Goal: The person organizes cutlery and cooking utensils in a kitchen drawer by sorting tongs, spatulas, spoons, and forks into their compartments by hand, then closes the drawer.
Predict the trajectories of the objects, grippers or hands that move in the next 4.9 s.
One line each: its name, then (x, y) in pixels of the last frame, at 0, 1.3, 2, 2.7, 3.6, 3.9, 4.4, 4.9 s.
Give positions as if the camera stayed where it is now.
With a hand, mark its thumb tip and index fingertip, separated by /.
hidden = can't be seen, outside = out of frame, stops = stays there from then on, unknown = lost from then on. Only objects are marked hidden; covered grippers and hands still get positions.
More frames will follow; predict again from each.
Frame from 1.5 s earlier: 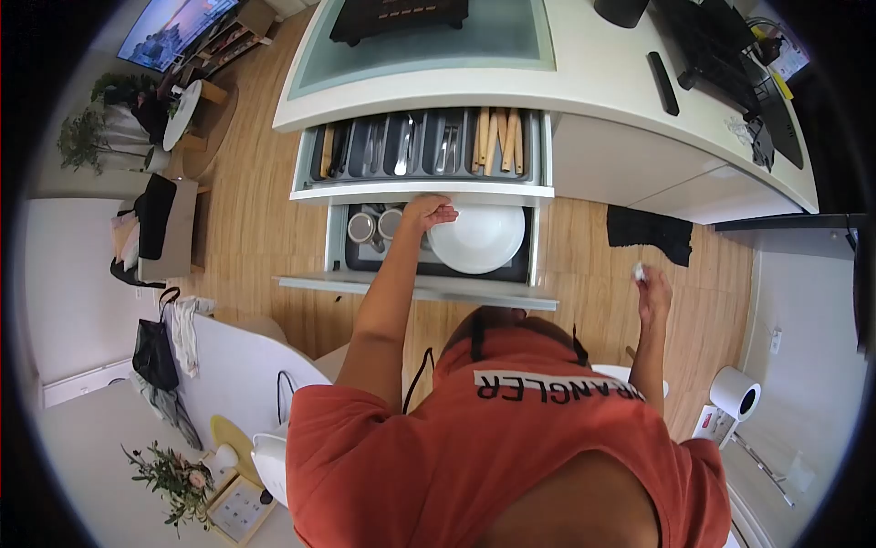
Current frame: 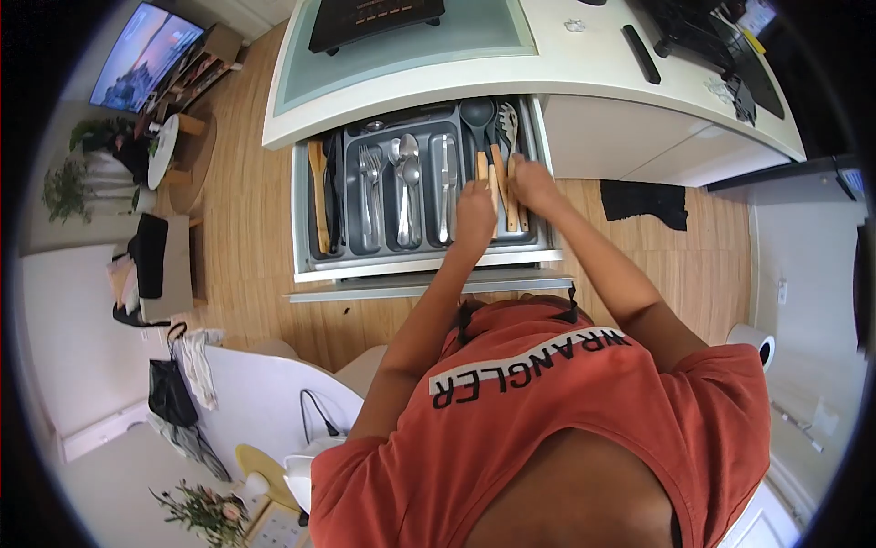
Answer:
crumpled white tissue: (575, 25) (575, 25) (575, 25) (575, 25) (575, 25) (575, 25) (491, 136) (500, 202)
bunch of wooden-handled cooking utensils: (495, 164) (494, 169) (496, 166) (483, 176) (425, 205) (408, 203) (376, 229) (369, 238)
left hand: (491, 193)/(487, 184) (436, 167)/(435, 156) (501, 173)/(482, 166) (499, 165)/(500, 165) (428, 191)/(442, 179) (414, 195)/(420, 177) (372, 221)/(375, 202) (360, 234)/(365, 215)
right hand: (513, 173)/(518, 164) (501, 204)/(516, 202) (504, 191)/(515, 177) (485, 184)/(493, 184) (458, 212)/(470, 200) (570, 27)/(564, 7) (494, 144)/(491, 145) (512, 209)/(511, 211)

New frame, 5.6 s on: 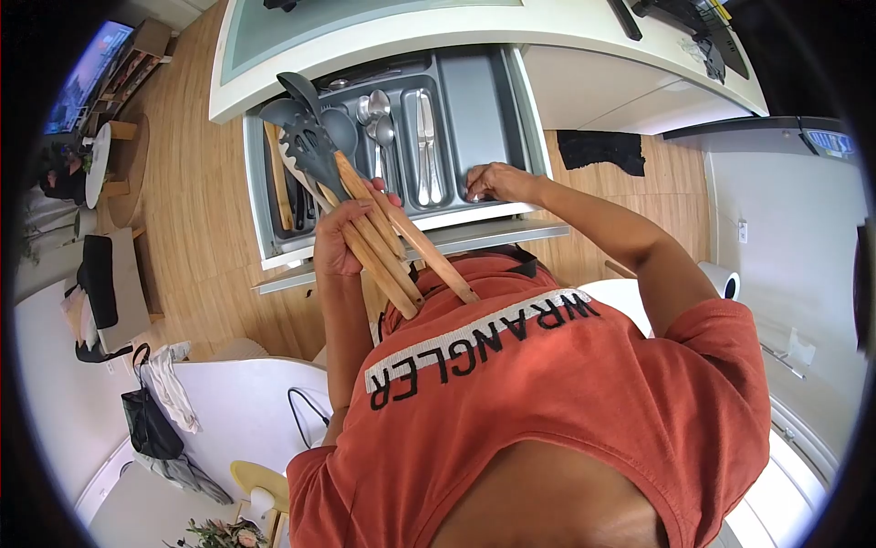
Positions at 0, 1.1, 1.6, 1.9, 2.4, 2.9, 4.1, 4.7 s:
crumpled white tissue: (472, 189) hidden (580, 9) (589, 10) stops
bunch of wooden-handled cooking utensils: (353, 199) (369, 168) (401, 194) (446, 188) (426, 161) (440, 157) (466, 145) (486, 127)
left hand: (365, 206)/(369, 185) (377, 179)/(381, 160) (404, 184)/(411, 168) (450, 175)/(461, 163) (441, 164)/(447, 156) (456, 156)/(463, 152) (481, 137)/(485, 138) (465, 114)/(459, 112)
right hand: (484, 193)/(471, 196) (605, 131)/(602, 128) (571, 10)/outside (469, 195)/(464, 159) (494, 146)/(493, 117) (453, 121)/(456, 133) (472, 117)/(475, 133) (509, 91)/(512, 98)

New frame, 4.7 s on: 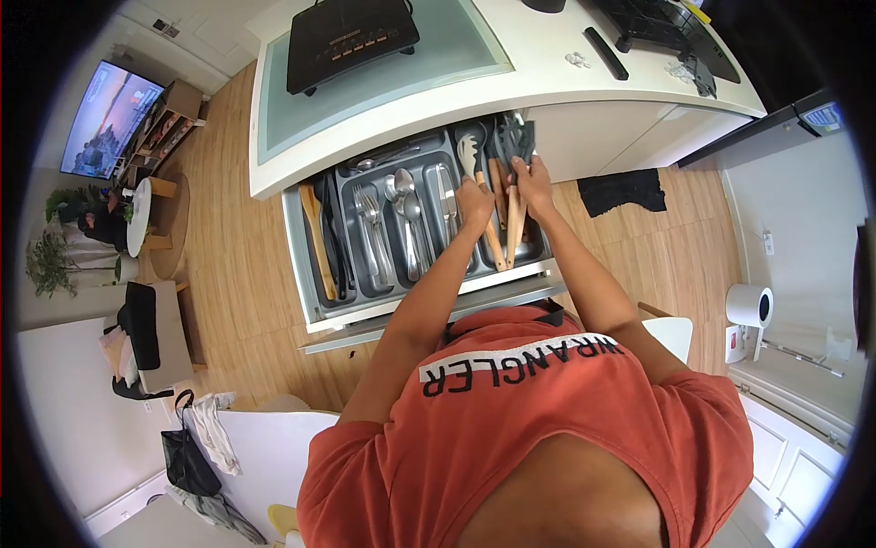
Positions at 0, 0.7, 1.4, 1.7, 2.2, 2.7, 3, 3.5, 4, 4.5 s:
left hand: (481, 183)/(475, 182) (479, 175)/(466, 172) (474, 168)/(466, 168) (458, 145)/(452, 143) (468, 154)/(464, 159) (484, 178)/(471, 168) (483, 179)/(471, 169) (481, 184)/(473, 179) (478, 154)/(478, 145) (497, 113)/(482, 110)
right hand: (514, 159)/(518, 164) (509, 188)/(510, 181) (505, 179)/(507, 173) (492, 173)/(498, 166) (488, 163)/(495, 164) (497, 167)/(503, 159) (499, 158)/(501, 147) (486, 172)/(485, 150) (491, 164)/(503, 151) (509, 164)/(520, 149)

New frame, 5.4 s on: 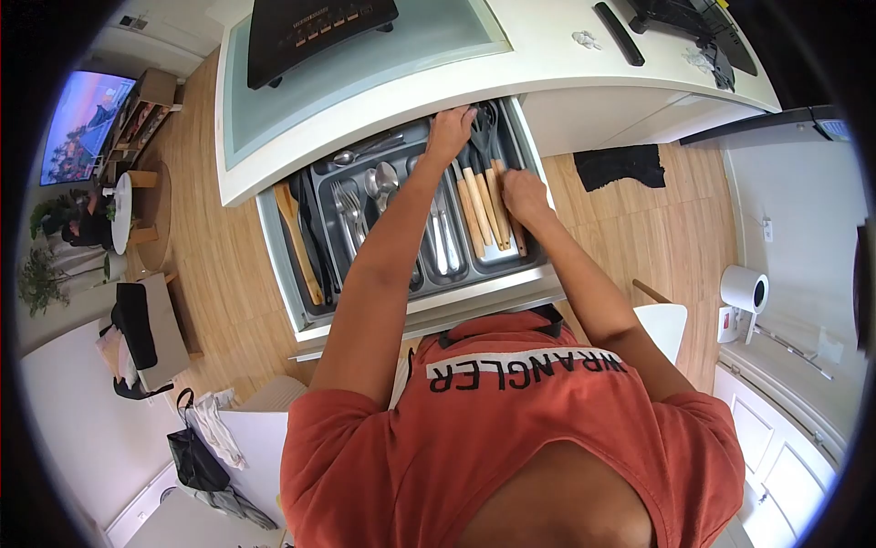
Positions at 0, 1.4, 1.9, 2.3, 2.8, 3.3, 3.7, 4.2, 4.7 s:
left hand: (475, 111)/(472, 103) (440, 144)/(433, 135) (464, 159)/(450, 150) (457, 149)/(458, 159) (465, 139)/(449, 128) (482, 139)/(465, 108) (473, 142)/(453, 114) (306, 234)/(299, 234) (292, 240)/(288, 236)
right hand: (510, 180)/(514, 184) (472, 218)/(475, 207) (480, 206)/(480, 197) (476, 200)/(482, 187) (504, 197)/(509, 173) (496, 182)/(502, 162) (496, 201)/(502, 162) (381, 235)/(378, 224) (310, 237)/(314, 216)

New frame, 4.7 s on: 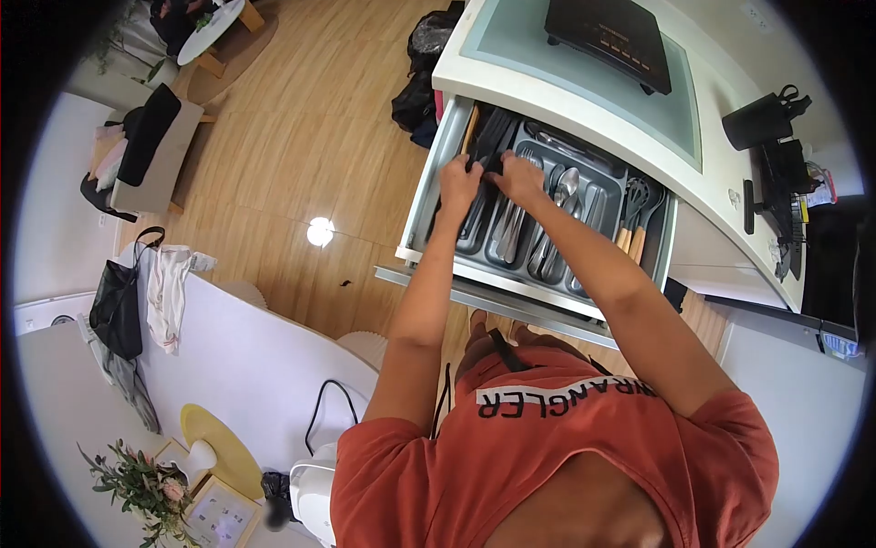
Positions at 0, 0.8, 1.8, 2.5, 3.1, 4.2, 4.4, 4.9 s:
white cutlery drawer with grey trays: (542, 212) (542, 212) (542, 212) (542, 212) (547, 220) (564, 197) (566, 197) (562, 211)
black slotted spatula: (472, 167) (451, 169) (460, 173) (479, 161) stops
black serving spoon: (482, 158) (461, 154) (470, 161) stops
black tongs: (485, 186) (478, 183) (494, 179) (502, 172) stops
left hand: (477, 162)/(467, 155) (462, 159)/(465, 167) (481, 162)/(470, 149) (449, 185)/(455, 172) (463, 202)/(460, 200) (455, 160)/(452, 154) (457, 158)/(452, 158) (511, 189)/(506, 188)
right hand: (491, 173)/(507, 160) (474, 174)/(488, 185) (490, 169)/(498, 189) (673, 297)/(677, 294) (651, 303)/(653, 302) (657, 262)/(673, 248) (658, 266)/(675, 251) (640, 227)/(646, 215)

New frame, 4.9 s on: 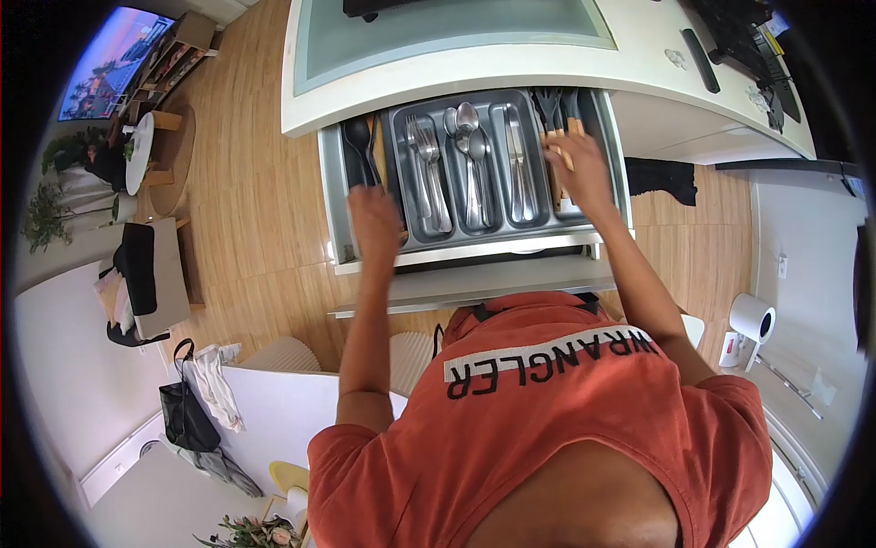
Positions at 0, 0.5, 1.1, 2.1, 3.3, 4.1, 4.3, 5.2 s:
crumpled white tissue: (675, 58) (675, 58) (675, 58) (675, 58) (675, 58) (675, 58) (675, 58) (461, 176)
bunch of metal spoons: (471, 162) (472, 156) (472, 159) (470, 155) (473, 151) (508, 198) (510, 194) (396, 259)
left hand: (386, 198)/(385, 198) (470, 167)/(468, 172) (452, 170)/(441, 165) (479, 159)/(468, 157) (475, 138)/(472, 140) (529, 169)/(530, 171) (530, 181)/(533, 181) (393, 238)/(402, 234)
right hand: (552, 155)/(552, 138) (517, 124)/(515, 120) (511, 105)/(499, 106) (572, 128)/(568, 118) (537, 124)/(531, 113) (507, 131)/(508, 106) (611, 65)/(607, 47) (466, 182)/(466, 178)

